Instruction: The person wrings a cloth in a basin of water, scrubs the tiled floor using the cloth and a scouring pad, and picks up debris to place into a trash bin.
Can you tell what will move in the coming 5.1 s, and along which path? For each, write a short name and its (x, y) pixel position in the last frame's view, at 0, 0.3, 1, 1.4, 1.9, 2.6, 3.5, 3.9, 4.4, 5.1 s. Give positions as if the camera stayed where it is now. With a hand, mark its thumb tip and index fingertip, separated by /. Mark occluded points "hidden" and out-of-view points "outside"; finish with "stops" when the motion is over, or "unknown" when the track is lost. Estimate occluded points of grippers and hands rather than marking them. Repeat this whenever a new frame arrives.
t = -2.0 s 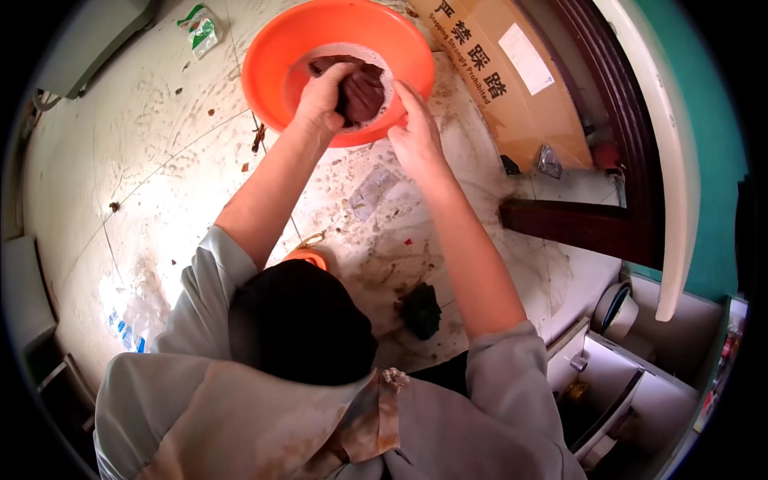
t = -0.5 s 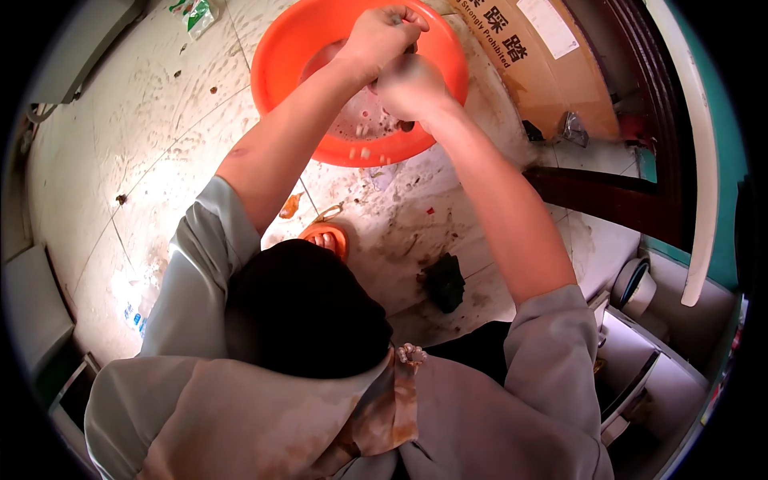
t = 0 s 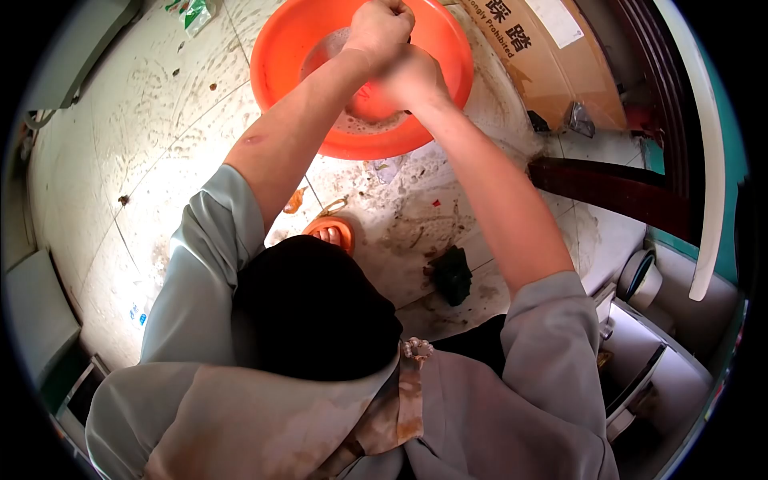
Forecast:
brown cloth: (398, 58) (408, 65) (602, 317) (579, 333) (597, 319) (575, 298) (572, 305) (566, 279) (580, 223) (563, 214)
left hand: (407, 19)/(406, 22) (416, 31)/(408, 33) (566, 282)/(589, 271) (593, 334)/(581, 327) (594, 305)/(603, 300) (555, 300)/(568, 300) (548, 313)/(555, 315) (527, 294)/(542, 290) (526, 271)/(542, 260) (507, 258)/(522, 245)
right hand: (368, 76)/(381, 70) (385, 84)/(396, 83) (603, 326)/(607, 313) (569, 328)/(592, 316) (593, 339)/(599, 338) (565, 296)/(576, 297) (564, 318)/(574, 314) (581, 277)/(588, 289) (580, 211)/(590, 203) (572, 197)/(588, 192)

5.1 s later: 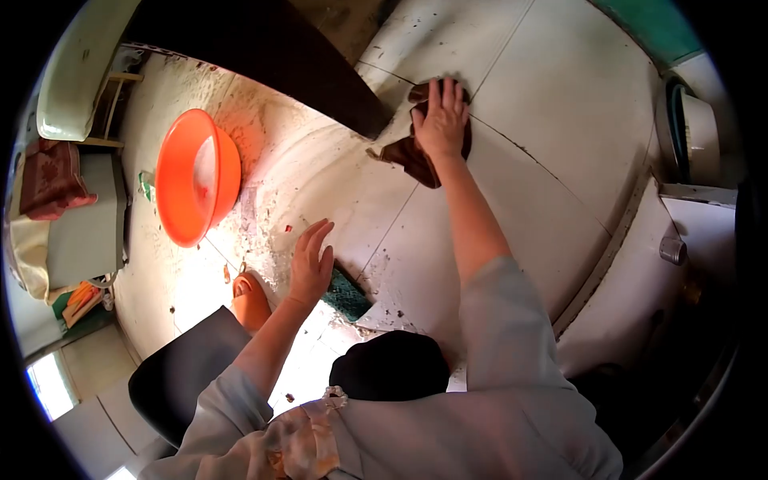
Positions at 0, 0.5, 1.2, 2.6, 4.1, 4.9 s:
brown cloth: (425, 138) (365, 238) (407, 106) (323, 147) (322, 118) (281, 104)
left hand: (326, 247)/(330, 225) (323, 254)/(322, 229) (310, 245)/(308, 218) (302, 158)/(303, 127) (312, 122)/(330, 105) (265, 117)/(285, 101)
right hand: (416, 109)/(434, 82) (347, 235)/(333, 220) (407, 101)/(413, 73) (377, 183)/(357, 159) (321, 185)/(318, 153) (299, 129)/(290, 105)

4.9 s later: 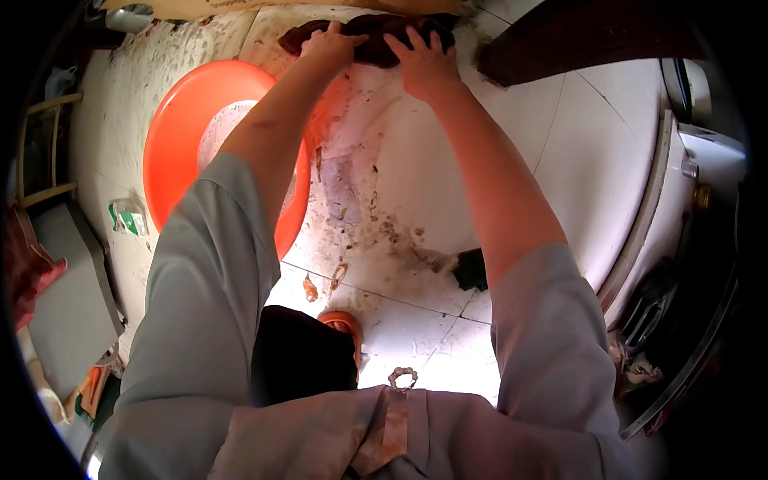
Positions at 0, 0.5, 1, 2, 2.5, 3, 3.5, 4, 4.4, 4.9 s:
brown cloth: (372, 40) (377, 220) (492, 122) (439, 251) (553, 196) (484, 300) (579, 245) (516, 342) (584, 281) (570, 311)
green scouring pad: (472, 269) (472, 269) (472, 269) (472, 269) (472, 269) (445, 331) (424, 366) stops
left hand: (340, 58)/(367, 37) (356, 221)/(360, 218) (463, 138)/(480, 127) (420, 247)/(431, 252) (526, 195)/(553, 190) (463, 312)/(475, 311) (553, 255)/(574, 246) (498, 353)/(505, 355) (557, 299)/(577, 284) (540, 331)/(557, 322)
right hand: (414, 70)/(391, 40) (392, 249)/(394, 242) (502, 157)/(512, 133) (430, 280)/(435, 269) (558, 223)/(563, 208) (483, 324)/(483, 316) (580, 262)/(589, 249) (520, 348)/(521, 342) (589, 283)/(596, 273) (559, 318)/(580, 311)

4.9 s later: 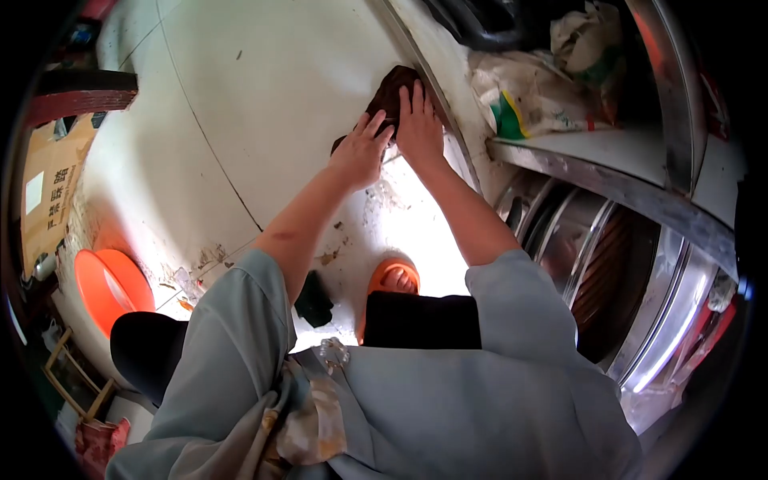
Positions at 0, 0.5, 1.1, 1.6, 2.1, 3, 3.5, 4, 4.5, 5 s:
brown cloth: (388, 103) (426, 220) (322, 153) (256, 89) (220, 123) (194, 157) (255, 245) (186, 287) (78, 353) (106, 342)
left hand: (377, 159)/(388, 128) (402, 244)/(412, 234) (301, 171)/(314, 164) (222, 120)/(237, 99) (210, 146)/(207, 126) (192, 199)/(184, 178) (245, 270)/(246, 261) (168, 315)/(168, 297) (92, 350)/(87, 330) (102, 351)/(98, 334)
right hand: (397, 123)/(407, 89) (441, 233)/(446, 213) (347, 156)/(347, 146) (282, 85)/(279, 69) (246, 130)/(231, 119) (214, 137)/(196, 129) (280, 236)/(268, 237) (216, 267)/(206, 256) (76, 371)/(69, 360) (93, 338)/(100, 329)

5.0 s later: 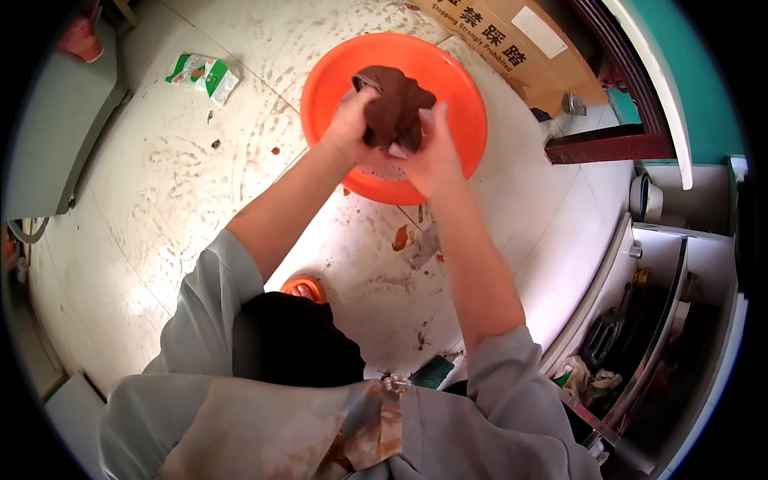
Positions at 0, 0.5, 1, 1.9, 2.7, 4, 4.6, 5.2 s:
brown cloth: (394, 107) (412, 127) (412, 112) (426, 128) (414, 122) (511, 326) (534, 325) (504, 305)
green scouring pad: (432, 372) (432, 372) (432, 372) (432, 372) (432, 372) (432, 372) (435, 367) (512, 377)
left hand: (375, 87)/(391, 83) (408, 100)/(444, 81) (426, 93)/(415, 83) (456, 86)/(454, 87) (430, 94)/(427, 97) (537, 296)/(525, 291) (554, 325)/(550, 314) (472, 327)/(487, 316)
right hand: (439, 103)/(415, 104) (408, 143)/(391, 133) (390, 132)/(403, 125) (397, 133)/(402, 141) (408, 139)/(410, 140) (497, 363)/(497, 350) (435, 382)/(452, 375) (507, 372)/(519, 377)

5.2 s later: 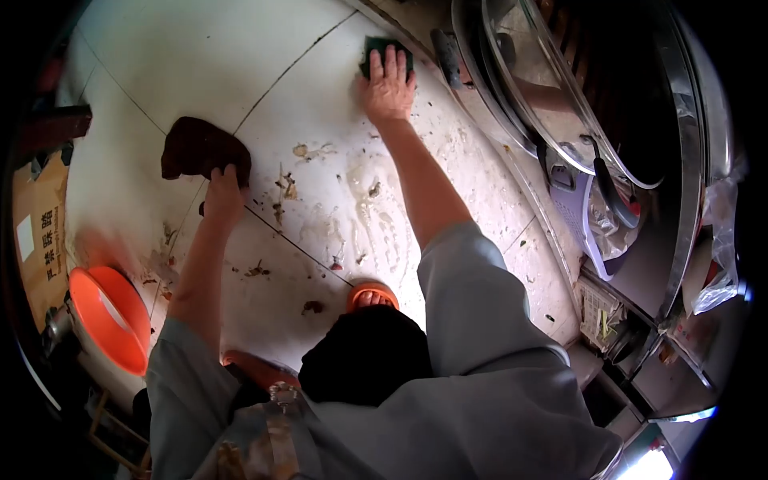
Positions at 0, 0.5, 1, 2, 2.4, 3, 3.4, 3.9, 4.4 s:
brown cloth: (206, 151) (206, 151) (207, 153) (204, 155) (199, 159) (192, 166) (189, 163) (191, 162) (180, 166)
green scouring pad: (386, 60) (463, 146) (516, 211) (488, 219) (302, 232) (263, 253) (266, 284) (276, 260) (241, 196)
left hand: (243, 191)/(230, 167) (242, 188)/(231, 166) (240, 188)/(230, 165) (242, 197)/(234, 172) (222, 204)/(210, 183) (212, 215)/(198, 191) (211, 213)/(198, 192) (210, 209)/(197, 190) (194, 216)/(183, 208)
right hand: (362, 80)/(379, 52) (447, 137)/(465, 126) (505, 197)/(524, 198) (464, 228)/(485, 209) (315, 254)/(292, 238) (274, 262)/(259, 256) (265, 289)/(258, 281) (286, 265)/(276, 257) (240, 213)/(230, 207)

